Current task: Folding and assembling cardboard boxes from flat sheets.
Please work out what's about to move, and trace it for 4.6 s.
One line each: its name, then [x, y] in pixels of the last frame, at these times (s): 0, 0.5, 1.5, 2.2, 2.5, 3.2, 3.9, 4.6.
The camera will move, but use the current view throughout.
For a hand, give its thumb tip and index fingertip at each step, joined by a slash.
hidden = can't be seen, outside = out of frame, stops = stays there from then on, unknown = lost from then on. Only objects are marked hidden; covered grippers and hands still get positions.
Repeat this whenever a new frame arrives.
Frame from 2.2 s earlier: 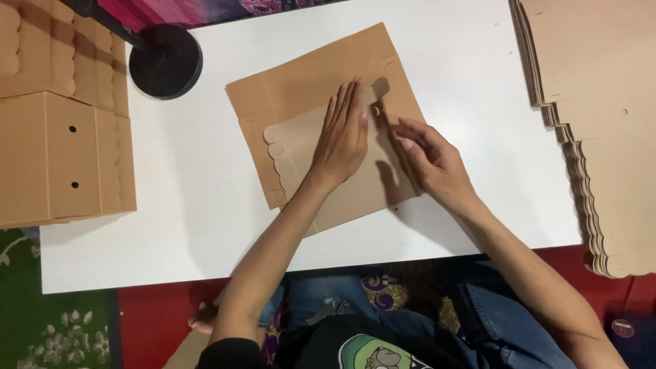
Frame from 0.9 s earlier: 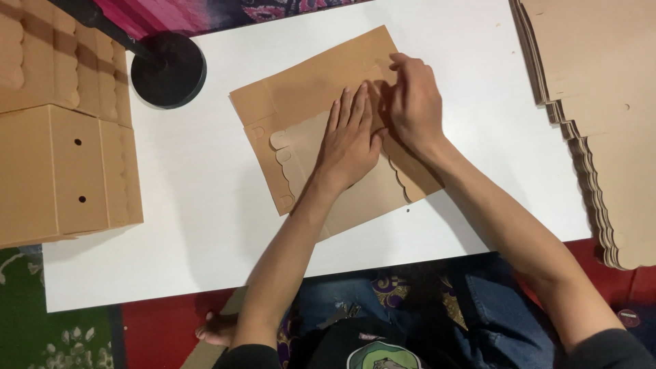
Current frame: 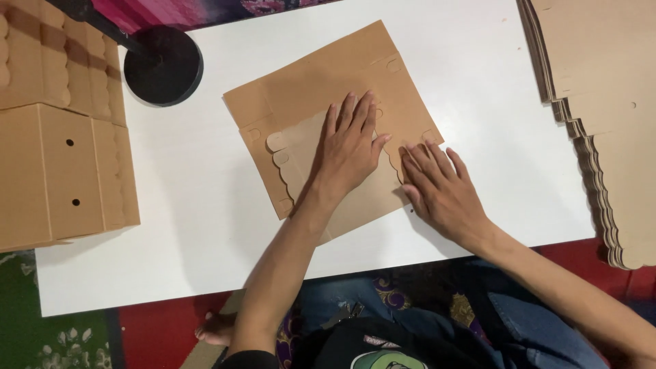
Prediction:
brown scalloped cardboard box blank: [334, 134] [337, 125] [339, 118] [341, 115] [343, 114] [344, 109] [345, 113] [346, 114]
left hand: [388, 136]/[373, 105] [390, 138]/[375, 95] [388, 120]/[379, 83] [389, 120]/[376, 83] [390, 121]/[381, 85] [391, 119]/[381, 88] [387, 124]/[381, 83] [390, 124]/[382, 81]
right hand: [400, 185]/[403, 153] [385, 122]/[388, 99] [409, 114]/[419, 85] [384, 60]/[398, 25] [411, 128]/[414, 95] [372, 23]/outside [388, 108]/[391, 70] [393, 106]/[392, 77]

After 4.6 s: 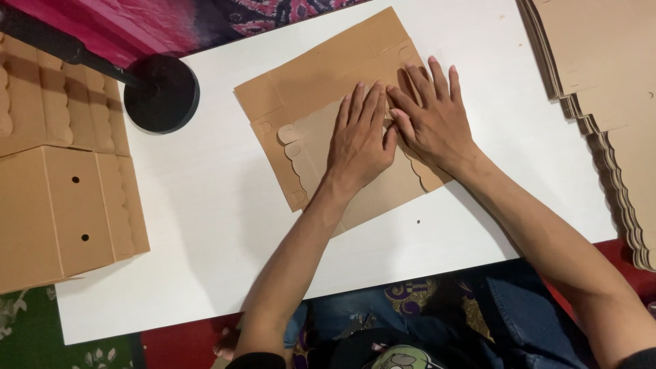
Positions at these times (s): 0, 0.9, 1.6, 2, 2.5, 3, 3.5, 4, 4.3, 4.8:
left hand: [393, 130]/[382, 88] [396, 133]/[379, 79] [404, 130]/[385, 72] [399, 125]/[382, 81] [393, 121]/[383, 88] [392, 124]/[386, 86] [395, 120]/[384, 106] [393, 122]/[389, 94] stops
right hand: [394, 112]/[392, 83] [393, 103]/[394, 88] [395, 81]/[391, 83] [412, 102]/[410, 84] [400, 123]/[397, 107] [395, 114]/[391, 83] [384, 53]/[395, 29] [398, 98]/[410, 68] [381, 44]/[392, 15] [383, 45]/[388, 16]

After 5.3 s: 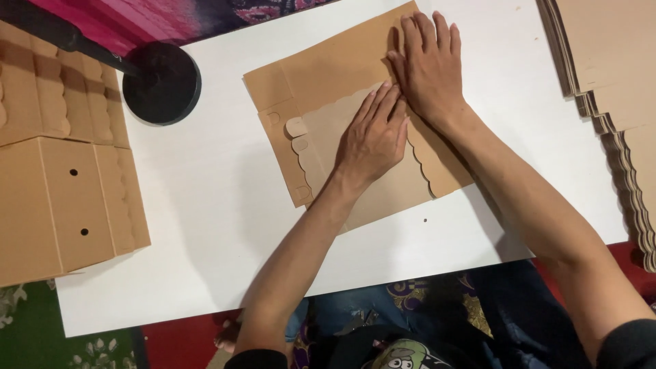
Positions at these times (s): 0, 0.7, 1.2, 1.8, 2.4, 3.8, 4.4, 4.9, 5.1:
left hand: [405, 119]/[401, 98] [402, 118]/[398, 100] [402, 121]/[401, 99] [403, 121]/[397, 100] [410, 133]/[398, 99] [433, 172]/[401, 102] [422, 178]/[402, 104] [432, 182]/[399, 99] [433, 182]/[399, 102]
right hand: [391, 49]/[409, 15] [382, 28]/[391, 3] [416, 122]/[417, 92] [388, 30]/outside [420, 125]/[425, 93] [391, 34]/outside [427, 149]/[426, 112] [386, 21]/outside [393, 54]/[404, 19]

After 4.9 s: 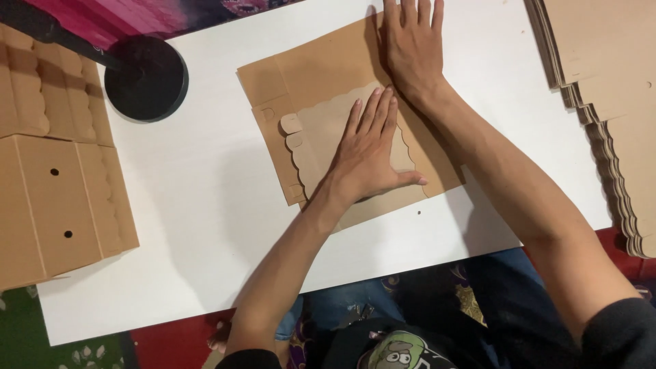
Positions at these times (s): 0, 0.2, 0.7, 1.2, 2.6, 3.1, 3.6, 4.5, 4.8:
right hand: [376, 18]/outside [384, 51]/[395, 16] [414, 137]/[416, 95] [375, 22]/outside [411, 145]/[411, 108] [388, 50]/[394, 13] [400, 106]/[405, 72] [397, 83]/[404, 44] [417, 166]/[421, 122]

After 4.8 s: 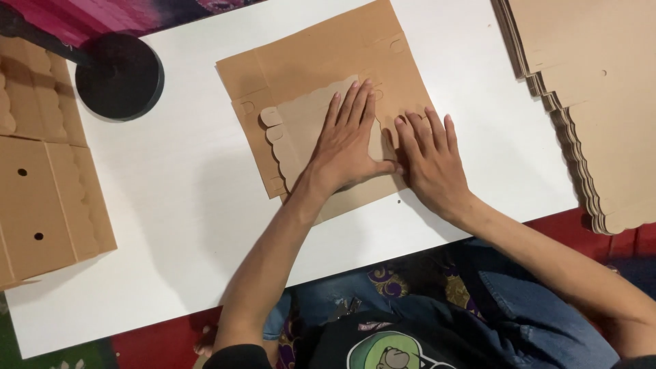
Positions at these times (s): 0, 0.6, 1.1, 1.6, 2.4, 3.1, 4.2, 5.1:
right hand: [395, 158]/[397, 115] [354, 19]/outside [392, 153]/[394, 110] [361, 16]/outside [406, 150]/[413, 109] [390, 102]/[417, 56] [410, 163]/[434, 114] [381, 104]/[387, 80]

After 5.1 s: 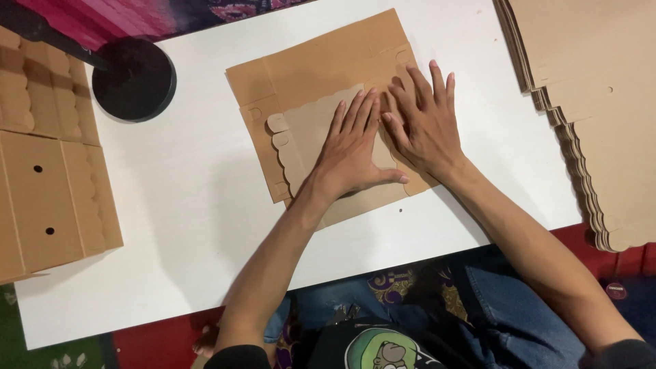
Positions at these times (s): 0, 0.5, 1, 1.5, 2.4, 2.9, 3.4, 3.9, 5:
right hand: [385, 113]/[392, 90] [388, 103]/[400, 64] [416, 180]/[449, 122] [390, 112]/[426, 55] [396, 129]/[419, 78] [389, 108]/[414, 62] [395, 104]/[413, 61] [410, 153]/[427, 113] [399, 112]/[415, 69]

